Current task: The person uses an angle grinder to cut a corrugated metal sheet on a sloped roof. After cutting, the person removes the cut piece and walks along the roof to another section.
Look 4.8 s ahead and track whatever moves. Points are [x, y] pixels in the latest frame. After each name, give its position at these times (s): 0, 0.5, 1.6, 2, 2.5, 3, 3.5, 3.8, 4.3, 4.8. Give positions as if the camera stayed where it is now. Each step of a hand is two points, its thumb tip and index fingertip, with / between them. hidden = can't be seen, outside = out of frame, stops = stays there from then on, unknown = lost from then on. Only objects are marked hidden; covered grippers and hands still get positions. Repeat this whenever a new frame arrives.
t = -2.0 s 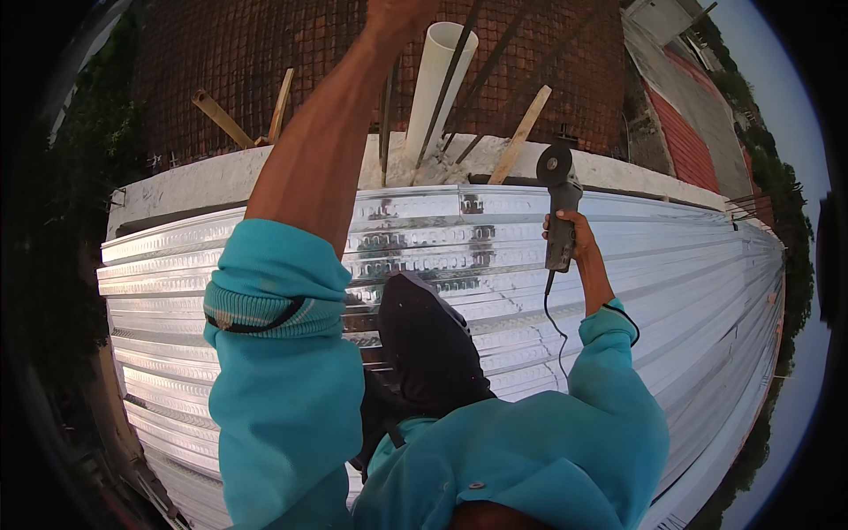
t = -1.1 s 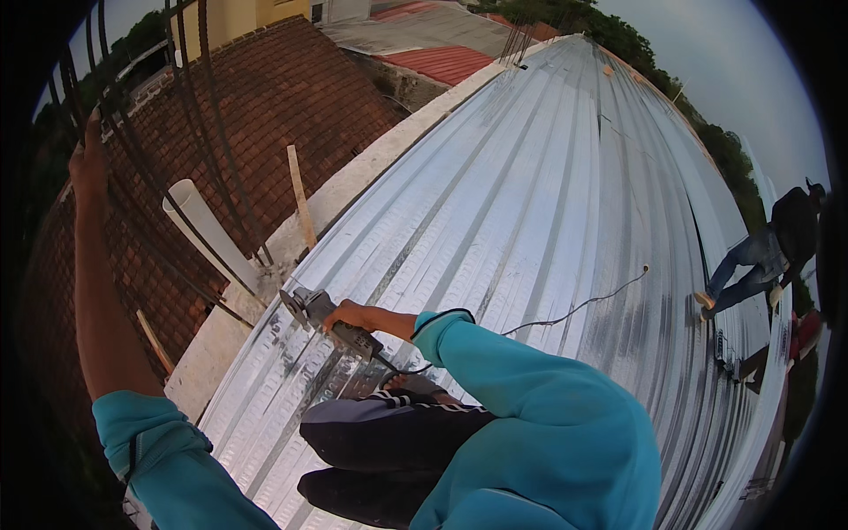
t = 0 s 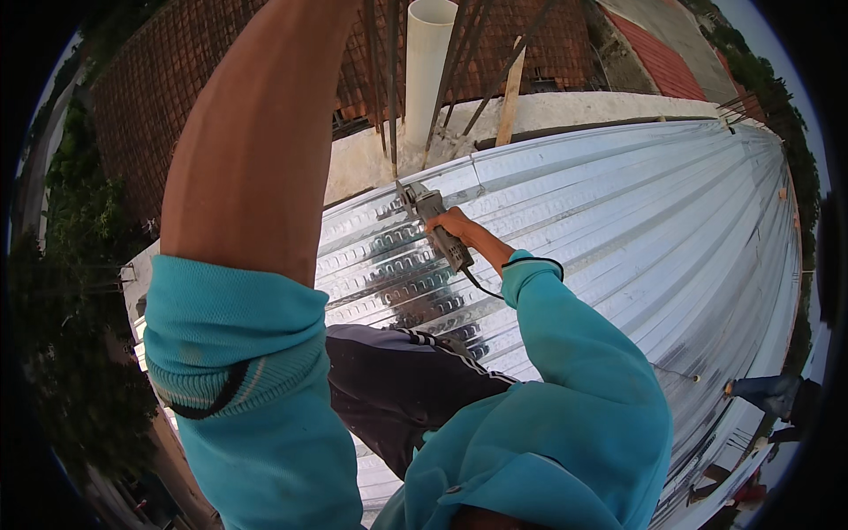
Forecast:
gray corded angle grinder: [435, 219] [422, 210] [421, 207] [419, 208] [418, 207] [421, 208] [429, 213] stops
right hand: [428, 227]/[433, 230] [411, 213]/[418, 216] [412, 211]/[420, 215] [410, 212]/[417, 214] [408, 211]/[415, 214] [409, 211]/[415, 214] [416, 213]/[421, 215] [418, 213]/[424, 213] [409, 209]/[417, 211] [411, 204]/[416, 206]

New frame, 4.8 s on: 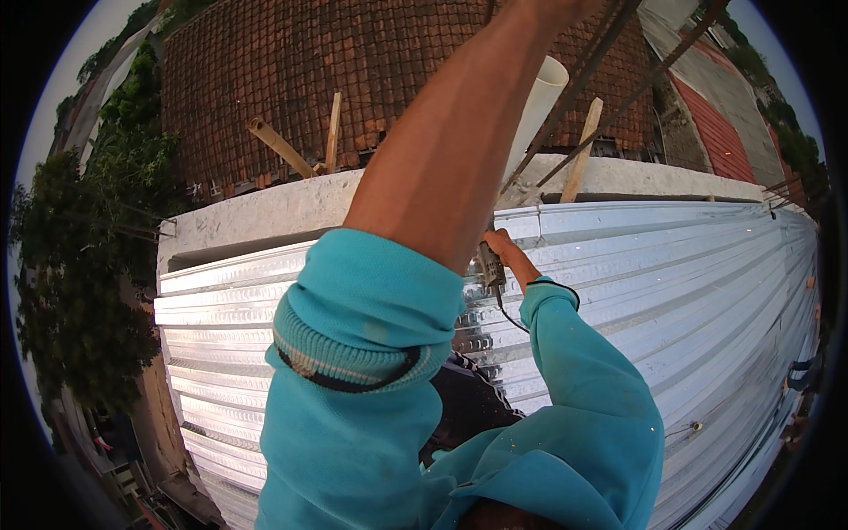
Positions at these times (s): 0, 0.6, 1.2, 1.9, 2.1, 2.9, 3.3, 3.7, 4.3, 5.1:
gray corded angle grinder: [489, 254] [490, 262] [505, 279] hidden hidden [499, 243] [496, 246] [491, 247] [492, 244] [494, 239]
left hand: outside outside outside outside outside [326, 341]/[301, 339] [355, 374]/[324, 372] unknown
right hand: [475, 240]/[478, 243] [474, 245]/[479, 248] [480, 251]/[483, 253] [485, 247]/[490, 250] [486, 244]/[490, 248] [492, 245]/[493, 250] [489, 248]/[492, 253] [484, 249]/[487, 253] [485, 246]/[488, 248] [489, 242]/[492, 246]

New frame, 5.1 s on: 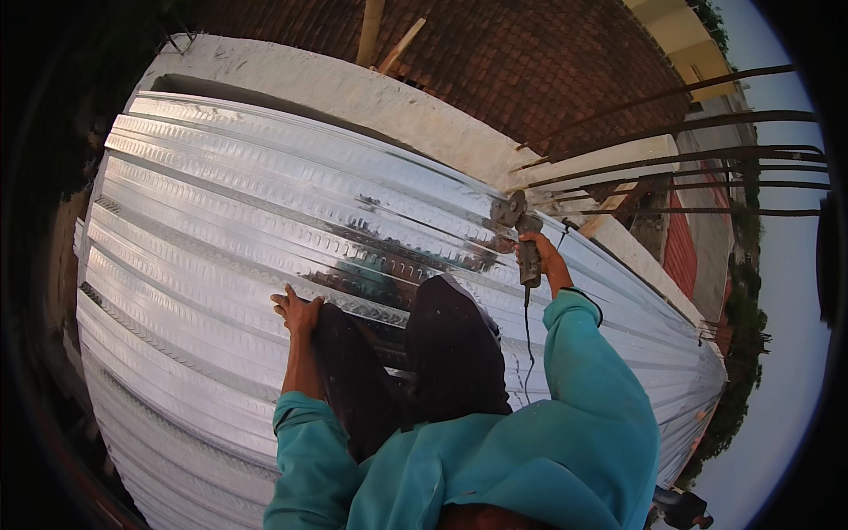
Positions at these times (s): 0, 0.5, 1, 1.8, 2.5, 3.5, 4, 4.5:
gray corded angle grinder: [527, 236] [527, 237] [528, 236] [526, 238] [526, 226] [592, 283] [529, 253] [532, 253]
right hand: [523, 237]/[519, 241] [523, 236]/[519, 242] [524, 236]/[522, 241] [521, 238]/[519, 243] [522, 227]/[522, 233] [589, 284]/[580, 284] [525, 252]/[517, 254] [526, 252]/[522, 256]

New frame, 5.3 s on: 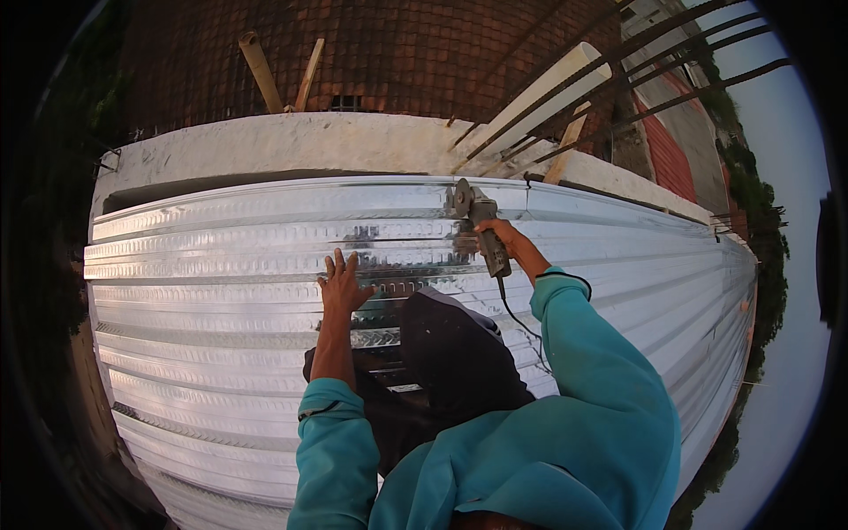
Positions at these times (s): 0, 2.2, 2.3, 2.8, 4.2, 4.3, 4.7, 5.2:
gray corded angle grinder: [485, 224] [487, 226] [483, 224] [482, 221] [683, 248] [683, 248] [645, 222] [581, 193]
right hand: [478, 227]/[475, 231] [479, 230]/[478, 233] [477, 228]/[476, 232] [477, 226]/[476, 228] [682, 269]/[679, 253] [683, 264]/[681, 249] [649, 241]/[647, 229] [591, 204]/[586, 201]

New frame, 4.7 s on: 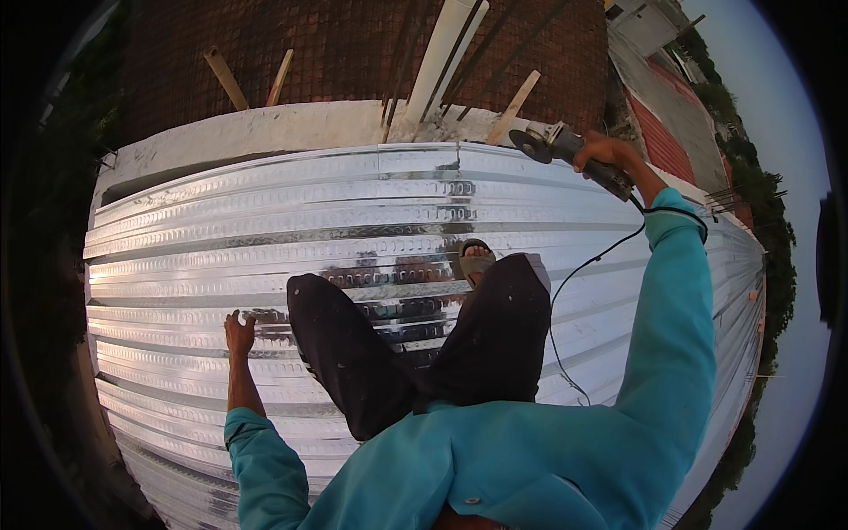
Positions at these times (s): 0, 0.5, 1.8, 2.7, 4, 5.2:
gray corded angle grinder: [574, 152] [511, 144] [493, 148] stops
left hand: [252, 318]/[236, 311] [262, 301]/[244, 304] [284, 379]/[271, 392] stops
right hand: [580, 171]/[581, 162] [521, 153]/[520, 153] [501, 153]/[500, 154] stops

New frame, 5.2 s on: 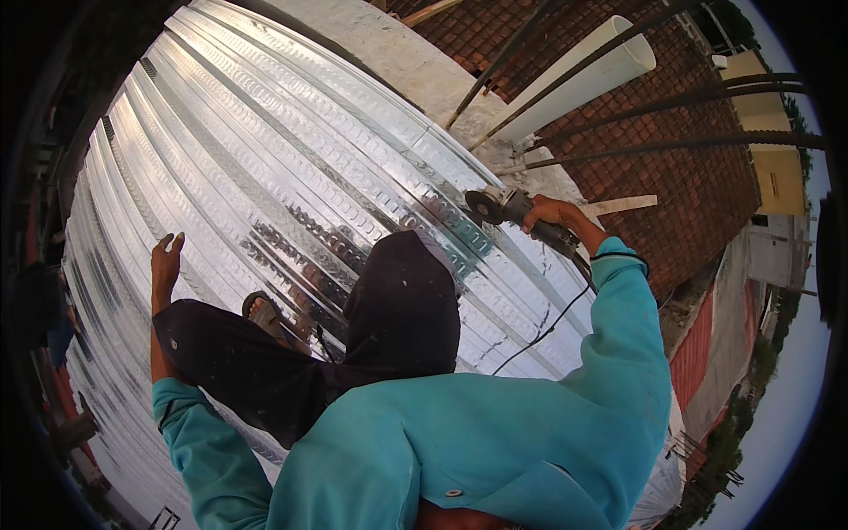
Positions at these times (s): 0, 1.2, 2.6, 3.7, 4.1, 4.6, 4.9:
gray corded angle grinder: [525, 215] [521, 214] [520, 212] [512, 206] [507, 203] [506, 199] [503, 195]
right hand: [526, 230]/[527, 223] [522, 228]/[523, 223] [521, 229]/[523, 227] [513, 219]/[515, 218] [510, 215]/[513, 213] [508, 211]/[508, 209] [507, 210]/[508, 206]

